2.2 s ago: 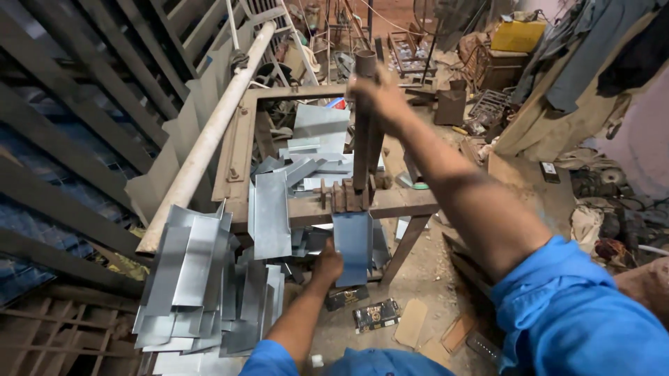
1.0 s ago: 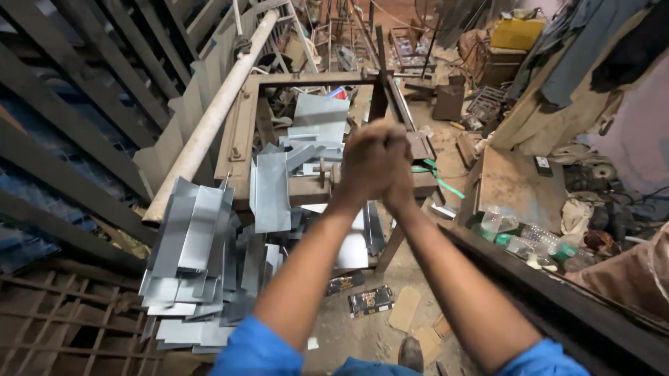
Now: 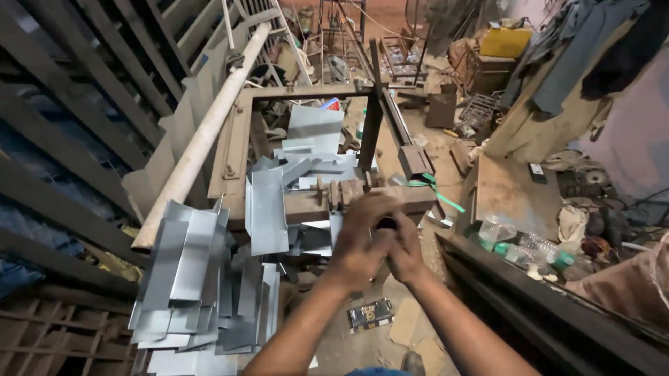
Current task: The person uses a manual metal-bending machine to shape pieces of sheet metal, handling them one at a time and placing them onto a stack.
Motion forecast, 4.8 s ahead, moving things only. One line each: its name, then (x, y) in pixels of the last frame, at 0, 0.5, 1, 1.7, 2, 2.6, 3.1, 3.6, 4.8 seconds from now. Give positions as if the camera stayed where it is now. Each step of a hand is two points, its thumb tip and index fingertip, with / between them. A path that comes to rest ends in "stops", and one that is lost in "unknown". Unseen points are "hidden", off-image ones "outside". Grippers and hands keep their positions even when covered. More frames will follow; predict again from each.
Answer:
rusty pipe lever handle: (383, 219) (378, 180) (369, 160) (363, 121) (361, 112) (358, 110) (358, 109) (362, 105) (361, 112)
galvanized sheet metal channel: (337, 232) (337, 232) (359, 233) (363, 217) (363, 212) (366, 218) (370, 219) (350, 217) (315, 270)
left hand: (387, 236)/(390, 212) (319, 249)/(325, 224) (327, 245)/(342, 226) (334, 231)/(336, 219) (329, 229)/(337, 213) (336, 242)/(344, 227) (362, 247)/(349, 230) (308, 243)/(306, 223) (283, 270)/(302, 272)
right hand: (381, 240)/(372, 222) (361, 186)/(371, 171) (355, 143)/(367, 129) (349, 64)/(360, 59) (350, 54)/(357, 49) (346, 51)/(352, 48) (347, 47)/(354, 42) (349, 61)/(354, 60) (348, 66)/(352, 60)

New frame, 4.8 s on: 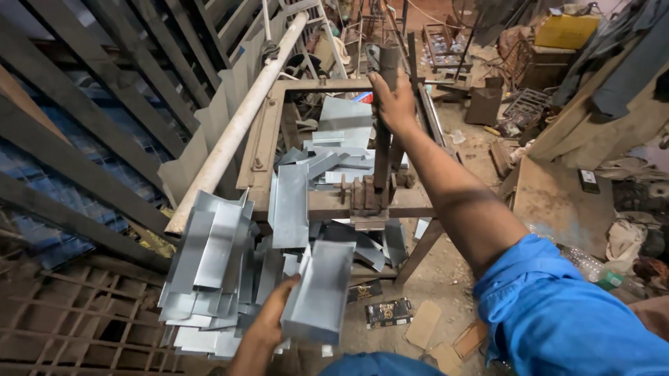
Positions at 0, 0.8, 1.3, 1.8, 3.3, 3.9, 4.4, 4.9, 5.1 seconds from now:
rusty pipe lever handle: (385, 123) (375, 103) (376, 104) (376, 103) (377, 105) (379, 102) (378, 104) stops
galvanized sheet metal channel: (320, 290) (366, 255) (369, 254) (369, 254) (369, 248) stops
left hand: (296, 278)/(315, 281) (351, 260)/(356, 258) (353, 257)/(355, 246) (354, 261)/(355, 244) (352, 247)/(352, 230) (352, 241)/(351, 220) (352, 240)/(348, 223) (351, 241)/(351, 227) (351, 239)/(352, 228)
right hand: (373, 76)/(378, 70) (363, 126)/(379, 113) (365, 135)/(381, 120) (367, 138)/(391, 116) (367, 135)/(382, 120) (369, 139)/(384, 123) (369, 142)/(384, 123) stops

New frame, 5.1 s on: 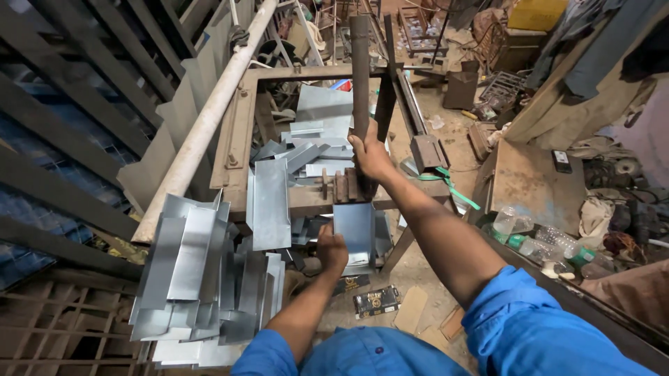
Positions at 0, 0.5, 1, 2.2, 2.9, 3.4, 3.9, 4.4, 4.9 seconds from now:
rusty pipe lever handle: (361, 96) (363, 104) (362, 103) (364, 169) (379, 204) (382, 213) (376, 178) (372, 123) (369, 115)
galvanized sheet metal channel: (354, 237) (353, 235) (352, 235) (354, 289) (354, 289) (354, 289) (355, 245) (360, 242) (359, 241)
left hand: (336, 233)/(337, 221) (335, 231)/(331, 218) (334, 233)/(330, 220) (382, 103)/(393, 104) (394, 199)/(403, 195) (400, 200)/(406, 199) (426, 122)/(407, 138) (404, 35)/(396, 63) (391, 30)/(388, 52)
right hand: (353, 137)/(366, 116) (352, 149)/(368, 126) (350, 123)/(359, 100) (385, 125)/(381, 103) (404, 204)/(376, 191) (369, 241)/(387, 210) (350, 271)/(343, 260) (351, 264)/(343, 246) (353, 263)/(344, 250)

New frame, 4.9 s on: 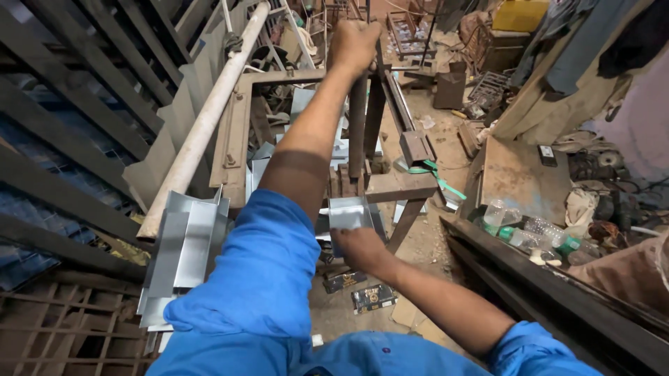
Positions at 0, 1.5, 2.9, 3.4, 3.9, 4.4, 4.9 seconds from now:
rusty pipe lever handle: (358, 104) (355, 102) (368, 216) (367, 231) (364, 213) (365, 215) (359, 144)
galvanized sheet metal channel: (350, 219) (334, 268) (420, 232) hidden hidden hidden hidden
galvanized sheet metal channel: (258, 172) (258, 172) (258, 172) (258, 172) (269, 194) (272, 195) (298, 202)
left hand: (375, 23)/(373, 44) (373, 14)/(368, 35) (408, 237)/(393, 243) (303, 170)/(302, 173) (248, 183)/(240, 179) (249, 184)/(246, 186) (285, 188)/(276, 188)
right hand: (346, 246)/(338, 234) (338, 283)/(337, 254) (417, 248)/(422, 221) (349, 233)/(352, 222) (352, 226)/(354, 215) (349, 223)/(354, 215) (342, 147)/(347, 144)

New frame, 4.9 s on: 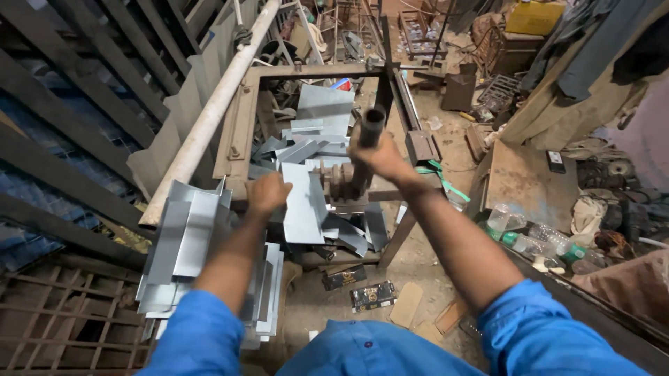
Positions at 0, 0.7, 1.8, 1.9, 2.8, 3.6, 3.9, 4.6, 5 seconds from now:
rusty pipe lever handle: (367, 146) (356, 85) (355, 90) (355, 89) (354, 87) (355, 91) (356, 86) (358, 96) (360, 99)
galvanized sheet metal channel: (303, 203) (314, 244) (357, 248) (356, 247) (351, 235) (351, 233) (351, 230) stops
left hand: (291, 187)/(281, 186) (296, 247)/(295, 242) (342, 234)/(336, 223) (343, 231)/(336, 225) (334, 218)/(330, 210) (336, 218)/(334, 209) (336, 216)/(337, 208) (334, 215)/(333, 207) (335, 215)/(326, 206)
right hand: (350, 148)/(355, 146) (342, 103)/(362, 69) (348, 135)/(366, 94) (349, 135)/(367, 93) (348, 134)/(366, 93) (347, 145)/(367, 103) (347, 144)/(368, 102) (349, 152)/(372, 114) (349, 156)/(374, 119)

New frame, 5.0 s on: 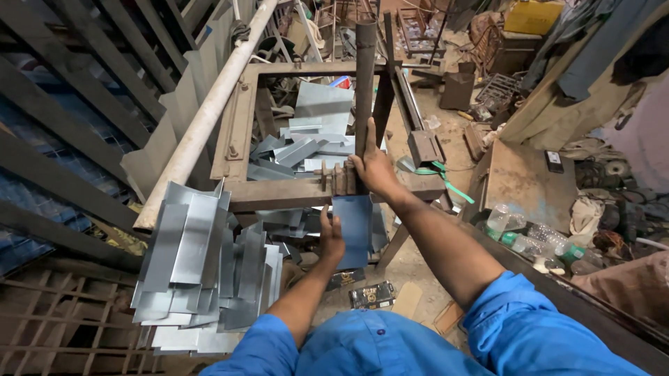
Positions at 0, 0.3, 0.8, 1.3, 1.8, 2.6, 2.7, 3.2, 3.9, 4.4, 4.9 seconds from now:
rusty pipe lever handle: (364, 99) (363, 103) (364, 108) (363, 131) (383, 207) (380, 207) (376, 196) (369, 142) (365, 106) (371, 131) (370, 160)
galvanized sheet metal channel: (352, 231) (350, 233) (350, 234) (354, 253) (354, 253) (354, 253) (354, 253) (358, 240) (361, 242) (310, 207) (341, 142)
left hand: (336, 217)/(327, 207) (335, 217)/(332, 209) (337, 215)/(336, 208) (380, 42)/(382, 45) (399, 194)/(409, 206) (342, 191)/(354, 177) (326, 206)/(332, 181) (330, 236)/(347, 213) (353, 251)/(335, 230) (313, 207)/(301, 209) (352, 136)/(334, 134)
right hand: (352, 158)/(378, 120) (352, 149)/(382, 100) (374, 34)/(357, 55) (391, 65)/(364, 61) (404, 200)/(379, 184) (356, 213)/(363, 204) (356, 201)/(364, 192) (353, 105)/(368, 95) (350, 58)/(369, 40) (357, 101)/(363, 92) (340, 172)/(358, 102)

